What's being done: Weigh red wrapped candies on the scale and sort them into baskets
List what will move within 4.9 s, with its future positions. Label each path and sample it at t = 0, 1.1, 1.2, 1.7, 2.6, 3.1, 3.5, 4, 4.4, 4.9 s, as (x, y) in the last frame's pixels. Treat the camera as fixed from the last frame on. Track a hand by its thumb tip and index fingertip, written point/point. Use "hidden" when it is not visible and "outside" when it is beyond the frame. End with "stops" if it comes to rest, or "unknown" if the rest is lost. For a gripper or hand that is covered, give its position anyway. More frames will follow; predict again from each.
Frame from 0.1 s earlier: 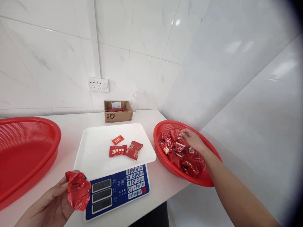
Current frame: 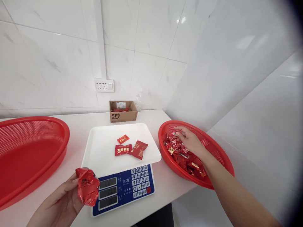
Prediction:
red foil pouch: (88, 187) (93, 190) (109, 191) (175, 162) (187, 155) stops
small red and silver candy: (174, 134) (127, 137) stops
left hand: (77, 183)/(80, 171) (87, 184)/(92, 177) (107, 189)/(111, 179) (123, 156)/(127, 148) (118, 142)/(121, 143) (122, 149)/(121, 149) (122, 149)/(120, 151) (122, 150)/(119, 152) (125, 155)/(124, 152) (128, 150)/(122, 145)
right hand: (177, 133)/(174, 130) (131, 170)/(125, 150) (130, 208)/(119, 163) (170, 164)/(169, 154) (183, 157)/(182, 150) (181, 157)/(181, 150) (181, 157)/(181, 151) stops

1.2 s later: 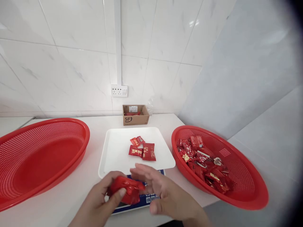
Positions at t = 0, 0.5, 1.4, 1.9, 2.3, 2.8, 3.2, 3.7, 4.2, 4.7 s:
red foil pouch: (127, 190) (192, 170) (205, 164) stops
red candy with gold lettering: (136, 151) (138, 152) (135, 151) (136, 155) (136, 155) (137, 156) (140, 157) (142, 155) (143, 154) (141, 148)
left hand: (125, 187)/(128, 179) (138, 158)/(142, 151) (133, 144)/(136, 145) (137, 151)/(135, 151) (136, 151)/(134, 153) (137, 152)/(133, 154) (140, 157)/(139, 154) (142, 152)/(136, 148) (146, 160)/(148, 146) (136, 148)/(135, 140)
right hand: (149, 207)/(135, 164) (187, 171)/(185, 161) (200, 165)/(199, 157) (199, 165)/(198, 157) stops

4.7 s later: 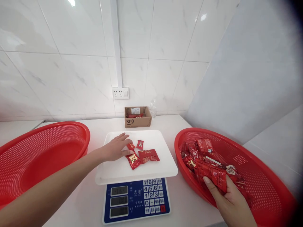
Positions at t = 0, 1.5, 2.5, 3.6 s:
small orange-red candy: (131, 146) (130, 144) hidden (134, 140)
left hand: (134, 153)/(134, 144) (126, 145)/(133, 142) (143, 158)/(148, 157) (134, 141)/(131, 147)

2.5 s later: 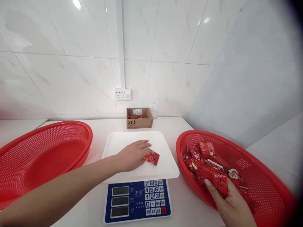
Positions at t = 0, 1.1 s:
left hand: (144, 158)/(149, 157) (136, 141)/(133, 148)

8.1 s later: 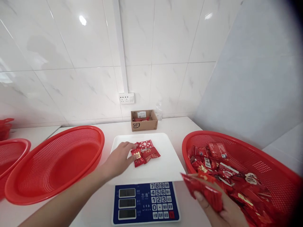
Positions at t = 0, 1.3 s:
left hand: (138, 155)/(137, 152) (154, 153)/(151, 146)

